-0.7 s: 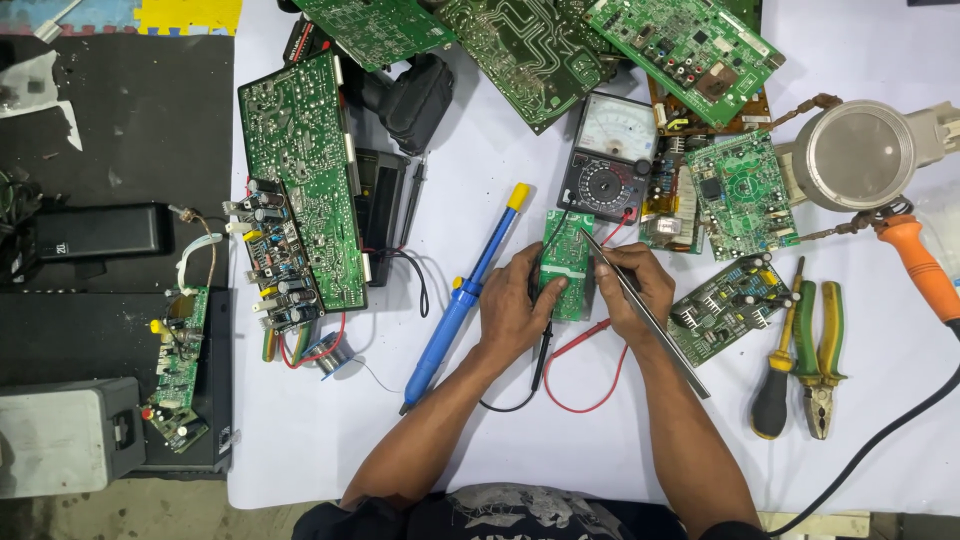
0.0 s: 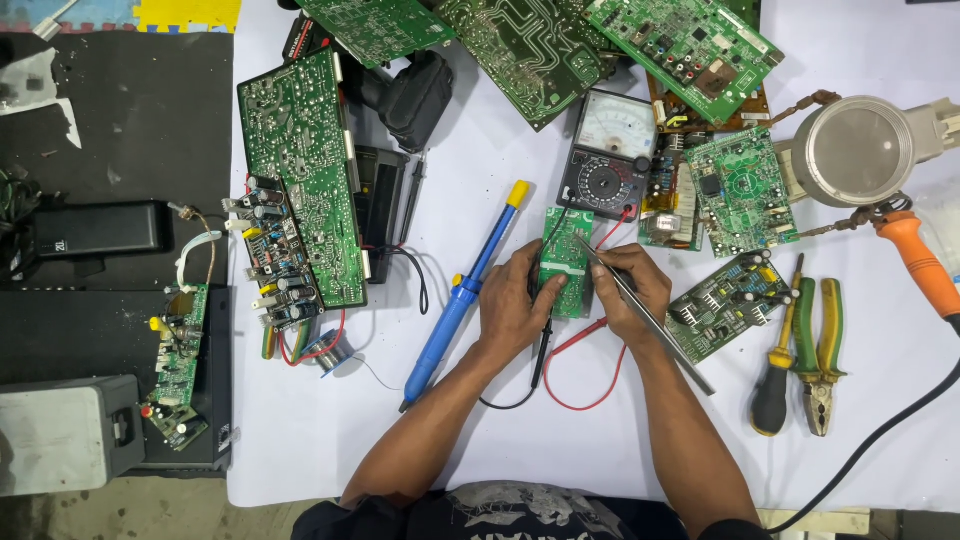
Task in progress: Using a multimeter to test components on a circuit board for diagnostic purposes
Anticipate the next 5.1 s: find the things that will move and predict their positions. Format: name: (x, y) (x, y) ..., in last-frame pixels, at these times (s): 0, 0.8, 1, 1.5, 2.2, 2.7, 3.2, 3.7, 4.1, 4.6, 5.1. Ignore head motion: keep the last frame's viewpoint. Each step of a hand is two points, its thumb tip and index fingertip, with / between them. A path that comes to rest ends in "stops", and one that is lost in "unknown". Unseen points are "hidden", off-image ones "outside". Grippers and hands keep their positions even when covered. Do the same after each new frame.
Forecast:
left hand: (564, 279)/(540, 244) (564, 278)/(540, 244) (564, 279)/(539, 244) (565, 279)/(540, 244) (632, 365)/(633, 340) (633, 406)/(655, 377) (559, 288)/(535, 245) (556, 288)/(534, 246) (545, 284)/(523, 242) (498, 282)/(474, 236) (494, 279)/(488, 238)

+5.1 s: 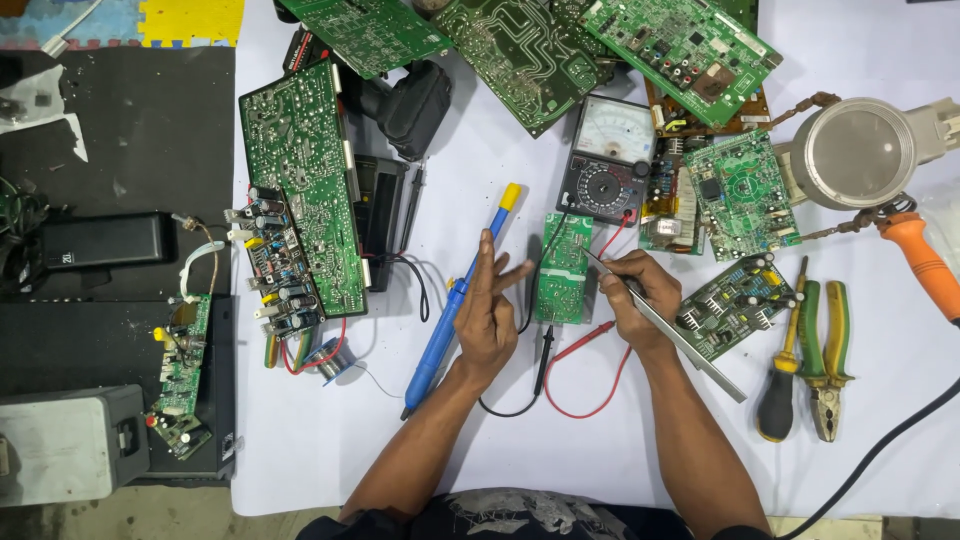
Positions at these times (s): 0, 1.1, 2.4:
left hand: (496, 288)/(489, 248) (503, 287)/(518, 255) (496, 284)/(513, 258)

